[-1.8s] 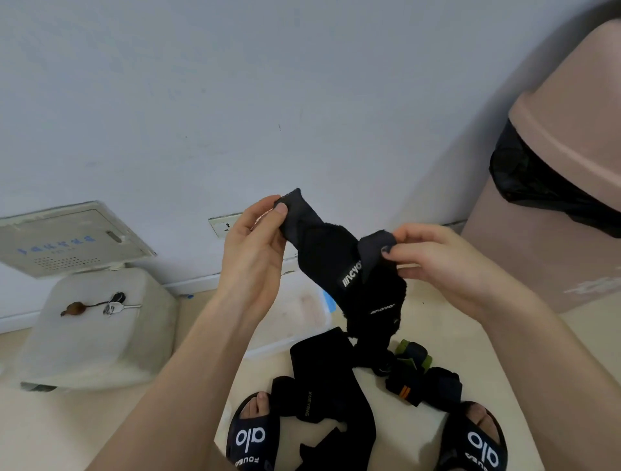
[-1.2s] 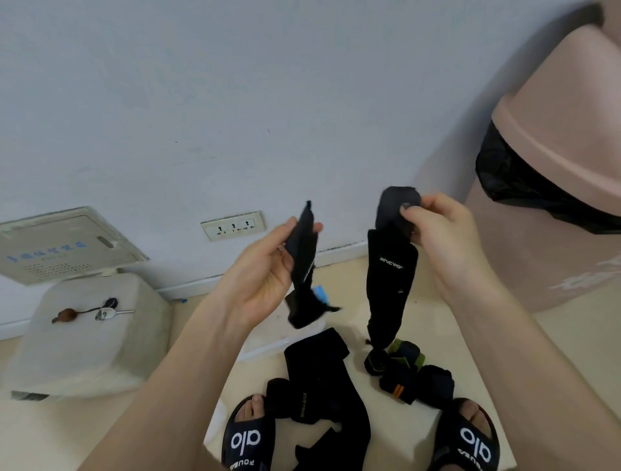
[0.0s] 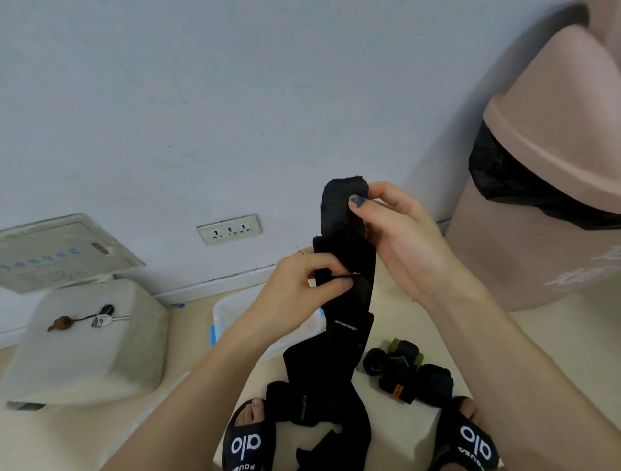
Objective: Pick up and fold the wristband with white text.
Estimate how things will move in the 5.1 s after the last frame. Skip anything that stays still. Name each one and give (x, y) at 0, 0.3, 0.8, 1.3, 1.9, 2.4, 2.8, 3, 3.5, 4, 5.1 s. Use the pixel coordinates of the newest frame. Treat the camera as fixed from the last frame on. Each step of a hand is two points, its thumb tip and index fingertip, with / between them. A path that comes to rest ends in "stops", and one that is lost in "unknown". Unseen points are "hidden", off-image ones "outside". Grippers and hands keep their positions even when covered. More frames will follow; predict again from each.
black wristband with white text: (346, 262) (344, 298) (319, 284) (326, 288) (350, 285) (355, 271) (354, 275) (349, 271) (343, 285) (339, 287) (326, 279)
black wristband with white text: (347, 320) (331, 269) (307, 275) (303, 270) (299, 263) (314, 254) (316, 267) (313, 268) (309, 274) (307, 273) hidden
left hand: (347, 282)/(349, 282) (330, 247)/(333, 248) (305, 233)/(309, 236) (302, 229)/(305, 233) (291, 243)/(281, 221) (302, 237)/(303, 212) (306, 239)/(315, 225) (304, 234)/(314, 222) (297, 226)/(316, 221) (303, 229)/(311, 218) (291, 231)/(303, 217)
right hand: (352, 201)/(347, 203) (355, 209)/(357, 214) (328, 249)/(331, 244) (324, 255)/(346, 271) (354, 232)/(361, 245) (361, 210)/(363, 223) (356, 221)/(337, 217) (350, 229)/(330, 216) (334, 237)/(325, 238) (334, 241)/(326, 246) (317, 242)/(336, 241)

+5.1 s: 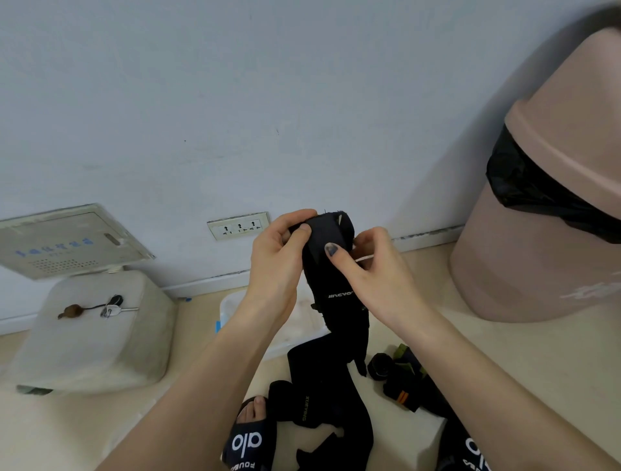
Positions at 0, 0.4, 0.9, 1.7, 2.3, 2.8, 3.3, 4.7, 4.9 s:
left hand: (303, 231)/(317, 217) (300, 225)/(313, 214) (315, 224)/(320, 214) (329, 230)/(331, 209) (318, 241)/(312, 211) (325, 242)/(325, 231) (329, 240)/(333, 240) (330, 247)/(312, 230) (328, 242)/(305, 220)
right hand: (330, 243)/(349, 243) (325, 253)/(321, 265) (331, 245)/(320, 248) (346, 234)/(338, 240) (345, 242)/(339, 241) (350, 241)/(340, 240) (355, 244)/(348, 243) (354, 253)/(368, 232) (351, 261)/(363, 227)

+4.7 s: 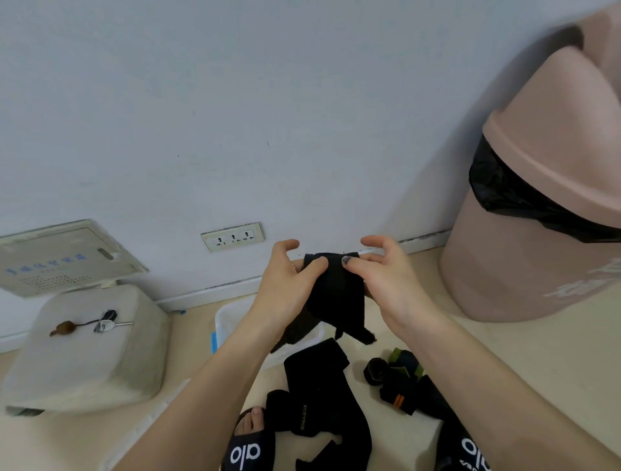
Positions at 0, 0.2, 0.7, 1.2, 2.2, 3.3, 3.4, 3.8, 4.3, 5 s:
left hand: (322, 254)/(304, 239) (320, 250)/(297, 230) (320, 271)/(325, 246) (323, 258)/(325, 243) (321, 242)/(322, 239) (314, 240)/(326, 231) (314, 243)/(327, 236) (324, 249)/(337, 245) (321, 248)/(332, 236) (321, 243)/(332, 239)
right hand: (345, 260)/(358, 239) (342, 267)/(353, 234) (345, 276)/(339, 245) (348, 269)/(352, 226) (349, 240)/(343, 232) (337, 243)/(330, 227) (337, 237)/(328, 230) (346, 237)/(336, 233) (343, 236)/(340, 226) (342, 250)/(342, 233)

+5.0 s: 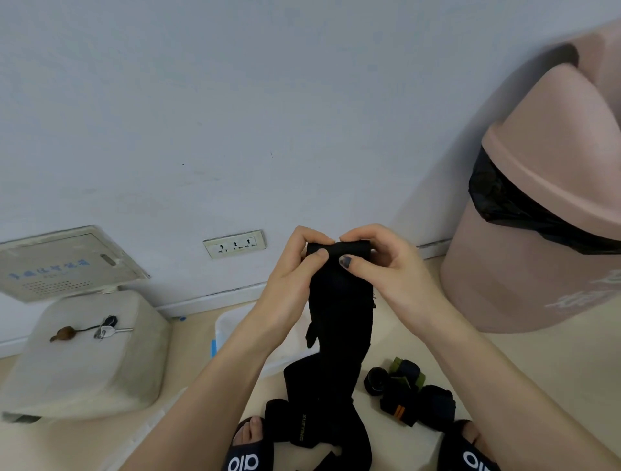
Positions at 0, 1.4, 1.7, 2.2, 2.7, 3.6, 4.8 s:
left hand: (323, 251)/(334, 248) (324, 242)/(334, 236) (318, 255)/(325, 239) (330, 266)/(334, 246) (329, 268)/(335, 242) (324, 237)/(333, 250) (317, 272)/(321, 250)
right hand: (344, 259)/(343, 242) (344, 261)/(339, 239) (363, 223)/(354, 219) (373, 221)/(357, 230) (338, 243)/(338, 254) (343, 249)/(342, 242) (337, 237)/(334, 262)

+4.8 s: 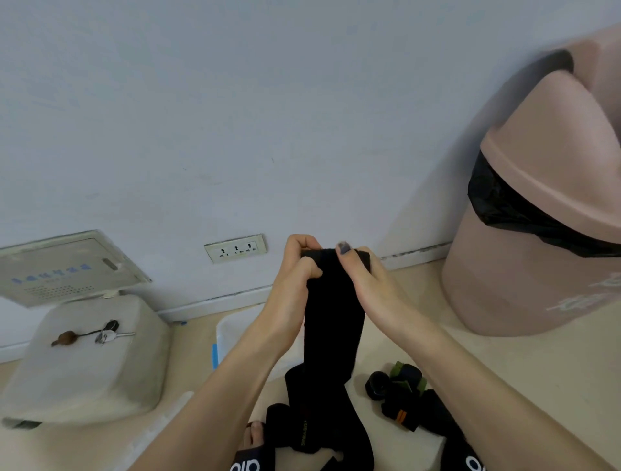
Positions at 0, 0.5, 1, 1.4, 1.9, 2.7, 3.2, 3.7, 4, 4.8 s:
black wristband with white text: (334, 301) (342, 294) (344, 298) (324, 288) (337, 298) (334, 294) (340, 294) (330, 291) (336, 289) (340, 292)
left hand: (319, 275)/(322, 254) (329, 254)/(335, 256) (324, 260)/(330, 245) (305, 251)/(314, 240) (321, 266)/(327, 247) (322, 259)/(328, 250) (321, 271)/(331, 242) (317, 269)/(324, 245) (315, 262)/(324, 243) (323, 245)/(328, 250)
right hand: (338, 241)/(335, 265) (341, 250)/(341, 248) (343, 248)/(337, 249) (376, 215)/(373, 211) (361, 224)/(347, 239) (333, 261)/(334, 238) (338, 254)/(338, 246) (337, 250)/(330, 250) (336, 255)/(335, 249) (333, 263)/(333, 249)

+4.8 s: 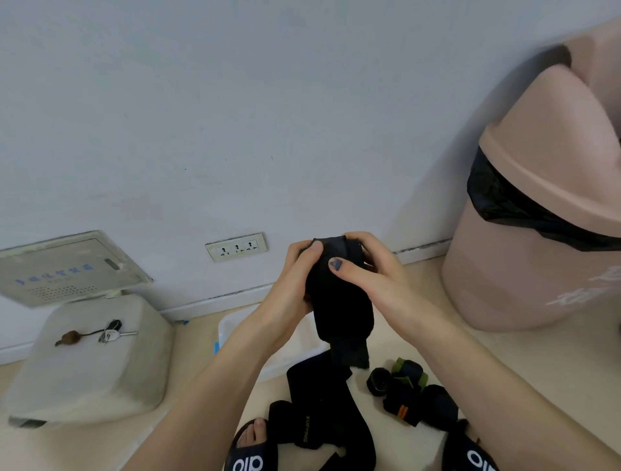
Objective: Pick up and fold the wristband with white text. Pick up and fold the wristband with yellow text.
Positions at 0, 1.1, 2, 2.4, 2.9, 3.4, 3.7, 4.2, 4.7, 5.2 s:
black wristband with white text: (340, 288) (314, 263) (345, 277) (340, 283) (337, 284) (337, 286) (342, 307) (363, 431) (386, 434) (401, 440)
left hand: (322, 242)/(328, 247) (314, 264)/(299, 242) (334, 287)/(346, 273) (345, 259)/(339, 275) (336, 267)/(333, 271) (334, 264)/(333, 257) (336, 288)/(337, 276) (357, 398)/(353, 398) (333, 431)/(323, 430) outside/(339, 452)
right hand: (332, 260)/(333, 246) (335, 277)/(338, 249) (353, 248)/(347, 253) (347, 252)/(341, 256) (339, 254)/(328, 255) (343, 262)/(338, 256) (351, 277)/(343, 273) (355, 466)/(346, 401) (387, 461)/(397, 424) (405, 460)/(409, 425)

